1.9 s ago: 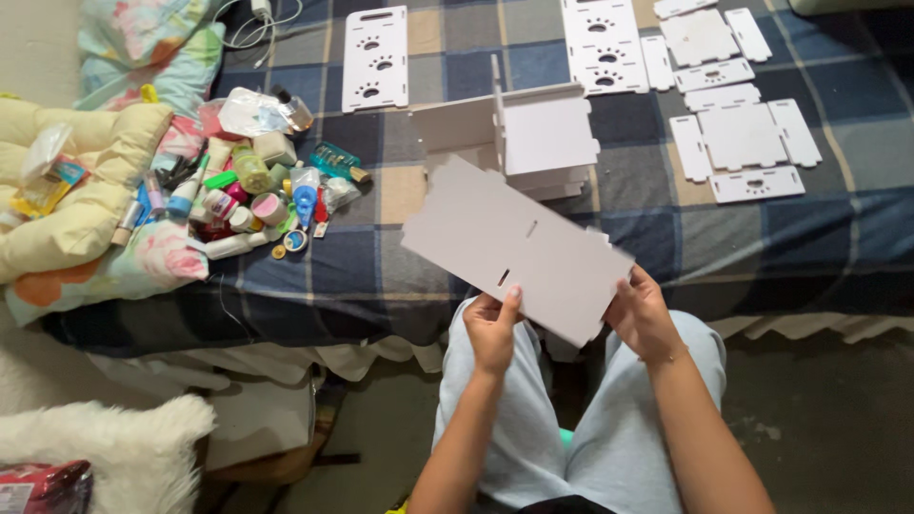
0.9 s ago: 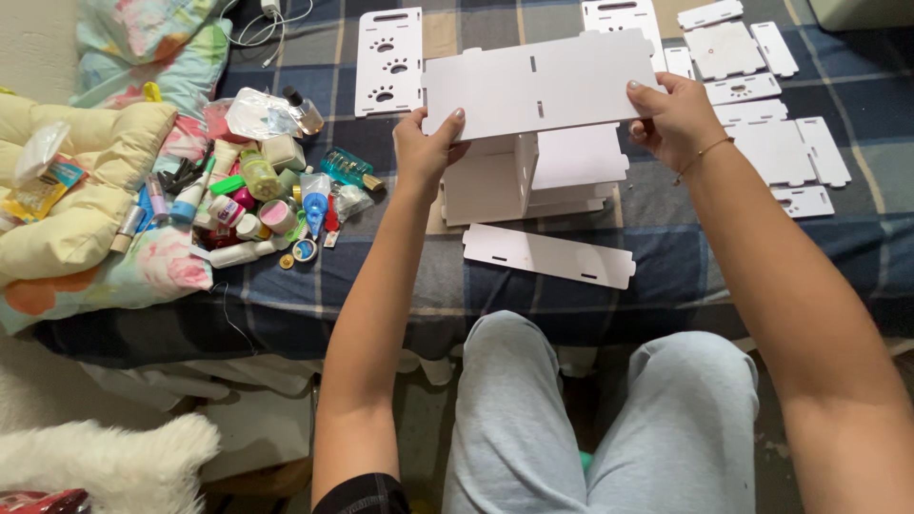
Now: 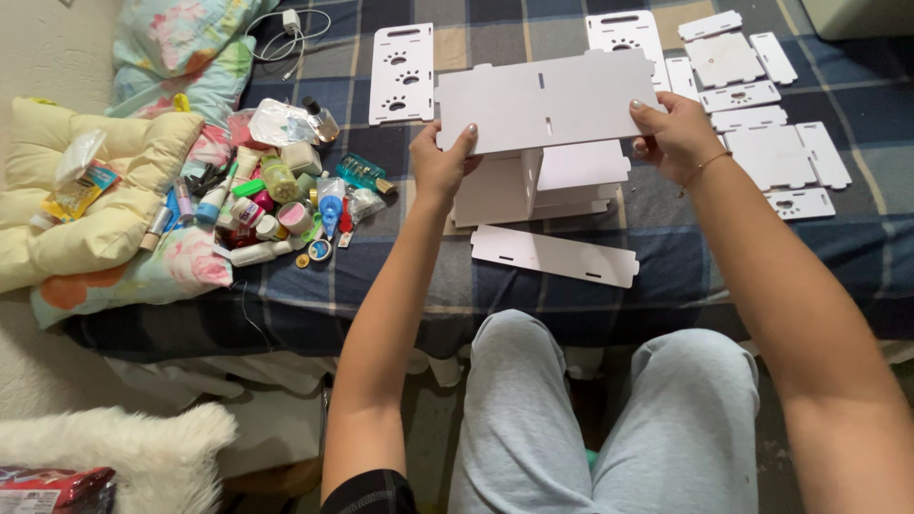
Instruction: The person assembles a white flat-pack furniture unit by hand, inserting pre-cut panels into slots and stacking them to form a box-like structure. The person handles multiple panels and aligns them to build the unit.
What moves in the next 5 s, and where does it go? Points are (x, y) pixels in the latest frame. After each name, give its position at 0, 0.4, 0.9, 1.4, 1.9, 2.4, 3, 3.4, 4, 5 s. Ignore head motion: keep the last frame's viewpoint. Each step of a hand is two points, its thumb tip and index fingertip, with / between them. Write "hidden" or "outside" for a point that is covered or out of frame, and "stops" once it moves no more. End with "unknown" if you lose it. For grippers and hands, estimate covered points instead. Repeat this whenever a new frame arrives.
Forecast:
wide white panel with two slots: (544, 103) (546, 104) (540, 105) (551, 110) (387, 204) (379, 236) (410, 227) (399, 210) stops
left hand: (473, 127)/(465, 127) (474, 127)/(465, 128) (465, 129)/(458, 130) (463, 129)/(453, 125) (345, 273)/(345, 261) (377, 289)/(359, 284) (422, 274)/(418, 274) (444, 288)/(443, 286) (442, 248)/(423, 237) (484, 290)/(474, 286)
right hand: (632, 101)/(628, 107) (632, 100)/(631, 108) (632, 111)/(646, 91) (646, 126)/(651, 95) (670, 265)/(659, 249) (694, 287)/(692, 272) (690, 285)/(691, 272) (685, 285)/(686, 274) (678, 282)/(676, 271) (643, 126)/(644, 130)

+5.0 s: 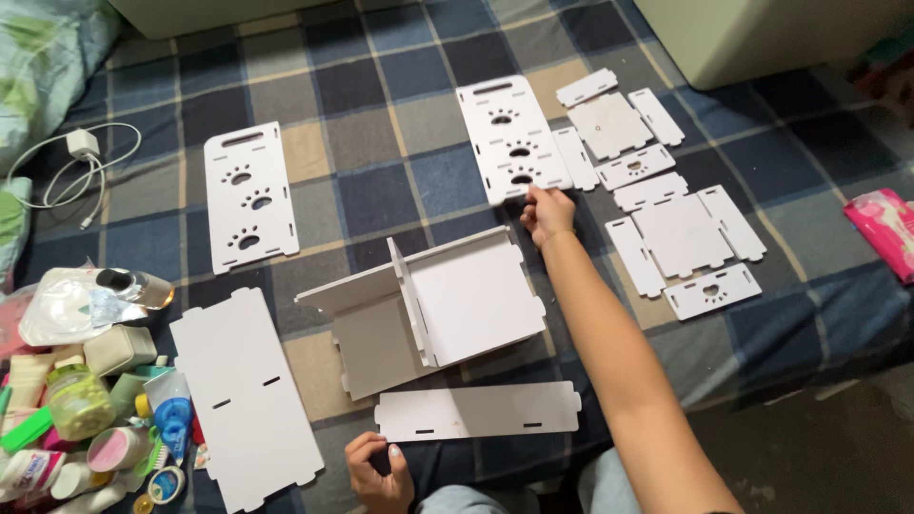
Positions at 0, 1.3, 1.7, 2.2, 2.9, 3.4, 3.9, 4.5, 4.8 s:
wide white panel with two slots: (246, 395) (246, 395) (246, 395) (246, 395) (246, 395) (246, 395) (246, 395) (198, 443) (183, 498)
white paw-print side panel: (513, 138) outside outside outside (735, 429) (701, 350) (674, 355) (673, 343) (682, 337)
left hand: (392, 443)/(379, 441) outside/(693, 457) outside/(691, 454) (789, 511)/(681, 431) (604, 367)/(582, 328) (509, 452)/(504, 373) (396, 430)/(364, 388) (262, 459)/(115, 460) outside
right hand: (532, 185)/(534, 190) (626, 406)/(610, 382) (617, 399)/(607, 378) (619, 367)/(613, 348) (590, 342)/(564, 322) (592, 306)/(585, 305) (590, 311)/(576, 294) stops

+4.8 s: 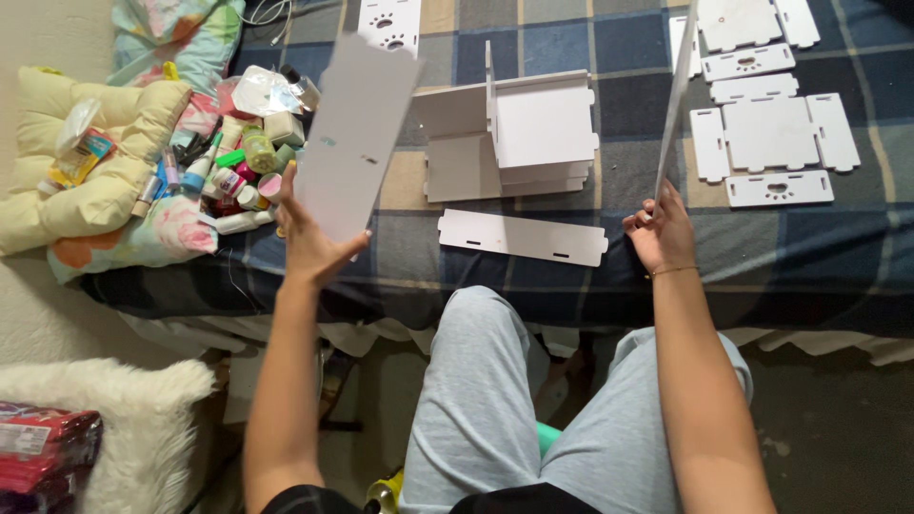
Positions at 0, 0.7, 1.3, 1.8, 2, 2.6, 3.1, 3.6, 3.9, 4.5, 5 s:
wide white panel with two slots: (348, 147) (473, 79) (430, 4) outside outside (463, 58) (464, 46) (461, 8) (461, 61) (463, 57) (473, 63)
white paw-print side panel: (676, 97) (683, 95) (646, 50) (601, 65) (561, 20) stops
left hand: (373, 234)/(290, 163) (430, 176)/(424, 45) (411, 146)/(383, 16) (397, 118)/outside (391, 108)/outside (443, 170)/(461, 47) (434, 162)/(469, 34) (454, 98)/(458, 22) (483, 136)/(479, 78) (481, 131)/(497, 98) (491, 125)/(501, 102)
right hand: (666, 189)/(660, 174) (669, 187)/(663, 192) (678, 158)/(691, 144) (641, 150)/(650, 132) (650, 141)/(651, 136) (654, 106)/(634, 106) (603, 99)/(589, 114) (594, 66)/(580, 84) (590, 92)/(576, 106) (595, 101)/(584, 119) (596, 105)/(585, 122)

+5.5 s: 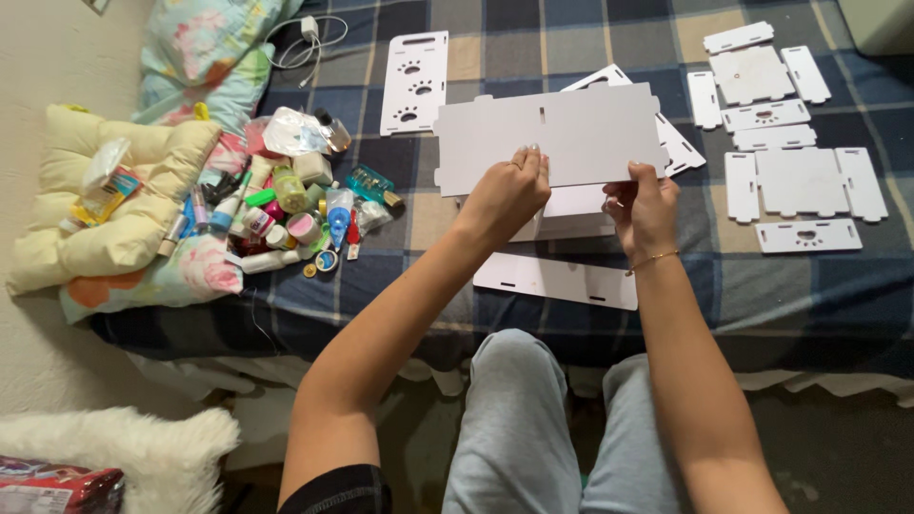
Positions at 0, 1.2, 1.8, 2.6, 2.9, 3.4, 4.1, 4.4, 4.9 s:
left hand: (527, 173)/(539, 153) (545, 102)/(533, 109) (546, 106)/(547, 85) (543, 133)/(541, 102) (545, 130)/(543, 98) (568, 168)/(549, 107) (621, 189)/(573, 106) (622, 195)/(570, 105) (621, 179)/(565, 97)
right hand: (633, 159)/(622, 174) (569, 169)/(563, 185) (566, 175)/(558, 186) (573, 173)/(568, 183) (574, 174)/(569, 180) (628, 162)/(612, 169) (694, 196)/(684, 200) (666, 177)/(659, 184) (632, 188)/(611, 184)

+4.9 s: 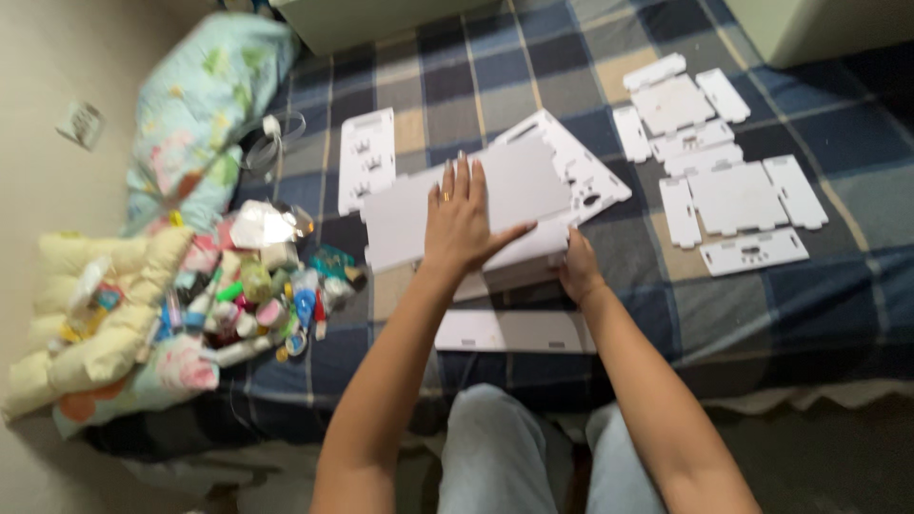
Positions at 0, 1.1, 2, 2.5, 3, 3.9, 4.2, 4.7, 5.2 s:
wide white panel with two slots: (466, 201) (449, 203) (449, 203) (449, 203) (470, 203) (400, 201) (403, 196) (403, 196) (391, 196)
partly assembled white shelf unit: (507, 267) (507, 267) (507, 267) (507, 267) (497, 264) (447, 265) stops
left hand: (534, 229)/(472, 162) (483, 296)/(452, 270) (504, 318)/(473, 284) (501, 318)/(490, 303) (491, 284)/(481, 262) (407, 286)/(390, 269) (392, 282)/(404, 265) (400, 275)/(398, 263) (391, 256)/(362, 243)
right hand: (570, 225)/(551, 224) (600, 234)/(594, 222) (587, 234)/(579, 225) (607, 226)/(595, 227) (590, 233)/(580, 237) (529, 230)/(523, 222) (524, 224)/(508, 230) (511, 257)/(507, 237) (497, 253)/(493, 227)

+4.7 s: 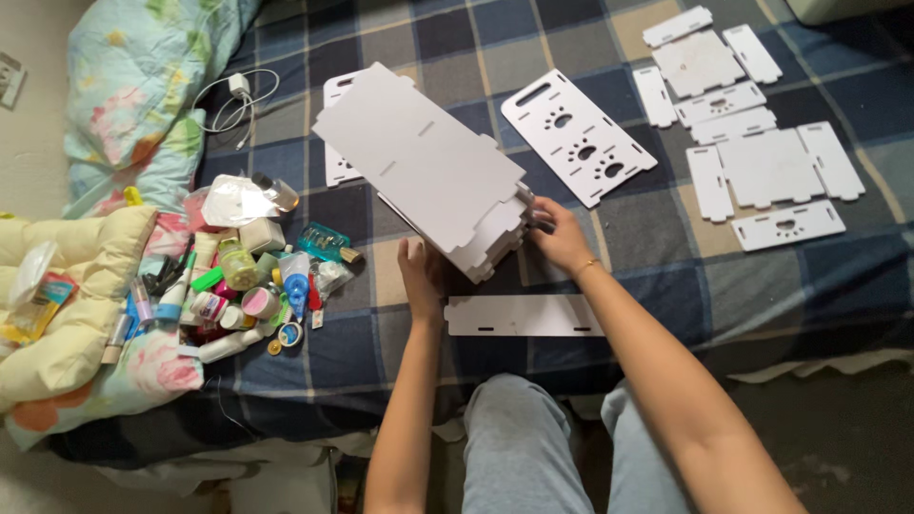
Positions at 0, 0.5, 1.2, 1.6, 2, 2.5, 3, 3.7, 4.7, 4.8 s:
wide white panel with two slots: (418, 157) (401, 162) (398, 165) (418, 196) (390, 240) (378, 260) (339, 266) stops
partly assembled white shelf unit: (464, 237) (469, 237) (481, 208) (507, 188) (482, 190) (462, 196) (451, 200) (443, 205) stops
narrow white slotted strip: (526, 316) (526, 316) (526, 316) (526, 316) (526, 316) (526, 316) (526, 316) (526, 316) (600, 300) (638, 291)
left hand: (412, 252)/(405, 237) (402, 231)/(366, 215) (434, 224)/(428, 206) (468, 223)/(464, 208) (454, 238)/(451, 231) (456, 250)/(450, 243) (454, 257)/(426, 233) (500, 225)/(464, 173) (497, 258)/(457, 197) (497, 266)/(472, 203)
right hand: (532, 230)/(526, 207) (520, 225)/(515, 197) (539, 209)/(524, 186) (573, 223)/(549, 195) (542, 234)/(512, 219) (519, 244)/(493, 235) (519, 248)/(493, 240) (522, 259)/(503, 227) (660, 322)/(629, 276) (689, 310)/(660, 264)

